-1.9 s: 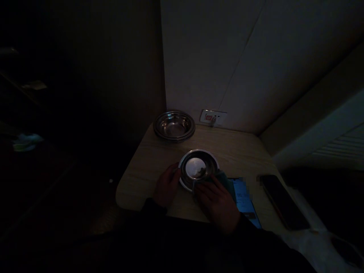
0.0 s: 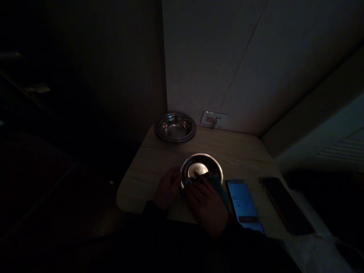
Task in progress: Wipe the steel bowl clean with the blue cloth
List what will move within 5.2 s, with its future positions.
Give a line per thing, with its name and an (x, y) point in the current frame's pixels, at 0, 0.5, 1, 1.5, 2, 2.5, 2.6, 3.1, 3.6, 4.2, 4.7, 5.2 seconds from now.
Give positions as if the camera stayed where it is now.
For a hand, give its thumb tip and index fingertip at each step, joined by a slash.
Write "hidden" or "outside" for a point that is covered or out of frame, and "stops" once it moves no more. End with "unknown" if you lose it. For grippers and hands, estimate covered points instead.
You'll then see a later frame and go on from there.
blue cloth: (213, 187) (209, 186) (211, 187) (220, 188) (212, 187) (221, 185) (220, 185) (206, 188) (207, 190) (204, 179) stops
left hand: (181, 173)/(184, 170) (181, 173)/(183, 170) (181, 172)/(182, 169) (183, 174)/(184, 169) (181, 172)/(182, 168) (179, 170)/(180, 166) (179, 170)/(179, 165) (178, 171)/(179, 165) (177, 171)/(179, 165) (177, 170)/(179, 163) stops
right hand: (186, 194)/(181, 190) (186, 193)/(180, 188) (187, 194)/(181, 189) (197, 199)/(191, 194) (190, 194)/(184, 188) (201, 198)/(194, 192) (201, 198)/(194, 194) (183, 195)/(178, 192) (186, 196)/(180, 194) (184, 189)/(178, 180) (185, 183)/(179, 177) (188, 188)/(183, 185)

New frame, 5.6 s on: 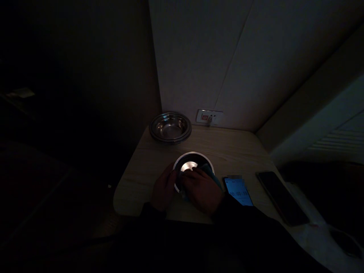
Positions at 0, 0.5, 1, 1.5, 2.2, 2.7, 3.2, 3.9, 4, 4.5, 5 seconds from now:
blue cloth: (205, 176) (204, 178) (207, 182) (207, 182) (212, 184) (211, 183) (210, 182) (200, 180) (209, 181) (212, 183) (209, 181)
right hand: (185, 187)/(179, 183) (185, 192)/(180, 187) (191, 203)/(184, 195) (194, 204)/(186, 194) (191, 197)/(185, 195) (193, 197)/(186, 193) (194, 193)/(187, 189) (182, 192)/(175, 187) (189, 194)/(181, 191) (190, 194)/(183, 190) (190, 193)/(184, 189)

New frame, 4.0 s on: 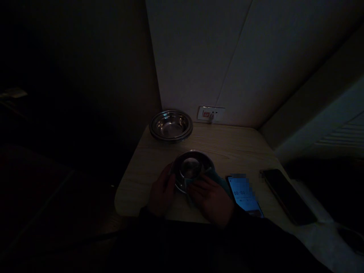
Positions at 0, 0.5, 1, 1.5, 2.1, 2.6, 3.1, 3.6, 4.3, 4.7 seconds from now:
blue cloth: (211, 180) (214, 182) (211, 180) (204, 178) (208, 180) (211, 179) (210, 180) (217, 179) (222, 180) (219, 176)
right hand: (190, 194)/(182, 190) (191, 194)/(185, 189) (191, 192)/(186, 188) (188, 189)/(182, 184) (189, 191)/(186, 189) (188, 194)/(187, 190) (187, 194)/(183, 186) (197, 195)/(191, 188) (200, 194)/(193, 190) (198, 194)/(192, 193)

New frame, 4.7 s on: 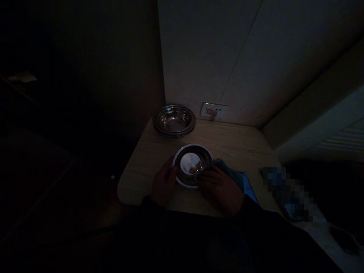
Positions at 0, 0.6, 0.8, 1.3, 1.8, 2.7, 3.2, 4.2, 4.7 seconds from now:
blue cloth: (221, 171) (214, 172) (214, 172) (215, 173) (216, 172) (221, 171) (220, 173) (221, 174) (218, 179)
right hand: (200, 188)/(194, 186) (200, 187)/(197, 187) (201, 187)/(198, 190) (201, 186)/(200, 188) (201, 185)/(200, 188) (213, 186)/(205, 184) (202, 188)/(200, 190) stops

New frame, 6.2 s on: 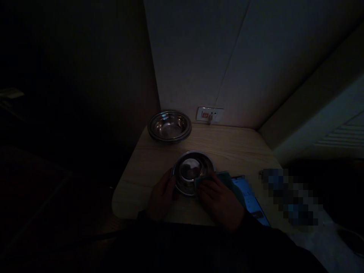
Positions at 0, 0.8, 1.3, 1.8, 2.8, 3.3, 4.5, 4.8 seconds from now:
small steel bowl: (193, 174) (189, 179) stops
blue cloth: (220, 184) (207, 179) (200, 177) (200, 177) (196, 178) (198, 178) (196, 179) (195, 175)
right hand: (200, 195)/(195, 192) (193, 201)/(188, 198) (193, 198)/(182, 191) (194, 196)/(184, 193) (193, 195)/(181, 188) (195, 198)/(182, 190) (192, 197)/(182, 194) (187, 195)/(177, 186)

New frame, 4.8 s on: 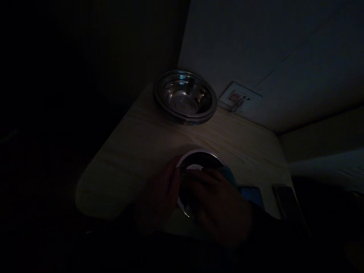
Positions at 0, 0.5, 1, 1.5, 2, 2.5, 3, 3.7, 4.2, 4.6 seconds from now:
small steel bowl: (202, 184) (203, 186) (203, 185) (202, 186) (202, 188) (203, 183) (209, 178) (206, 177) (206, 178) (203, 178)
blue cloth: (214, 182) (218, 189) (218, 187) (219, 190) (227, 193) (221, 196) (226, 196) (227, 191) (227, 190) (218, 187)
left hand: (180, 169)/(183, 158) (180, 168)/(182, 158) (179, 169)/(182, 159) (179, 169)/(183, 159) (180, 168)/(184, 158) (180, 185)/(175, 167) (184, 177)/(184, 164) (182, 173)/(180, 158) (183, 175)/(182, 160) (181, 173)/(182, 160)
right hand: (199, 209)/(183, 190) (195, 211)/(183, 192) (194, 213)/(183, 191) (179, 229)/(181, 188) (205, 229)/(197, 213) (189, 228)/(184, 194) (200, 213)/(190, 193) (200, 204)/(191, 192) (202, 208)/(192, 194) (199, 208)/(189, 191)

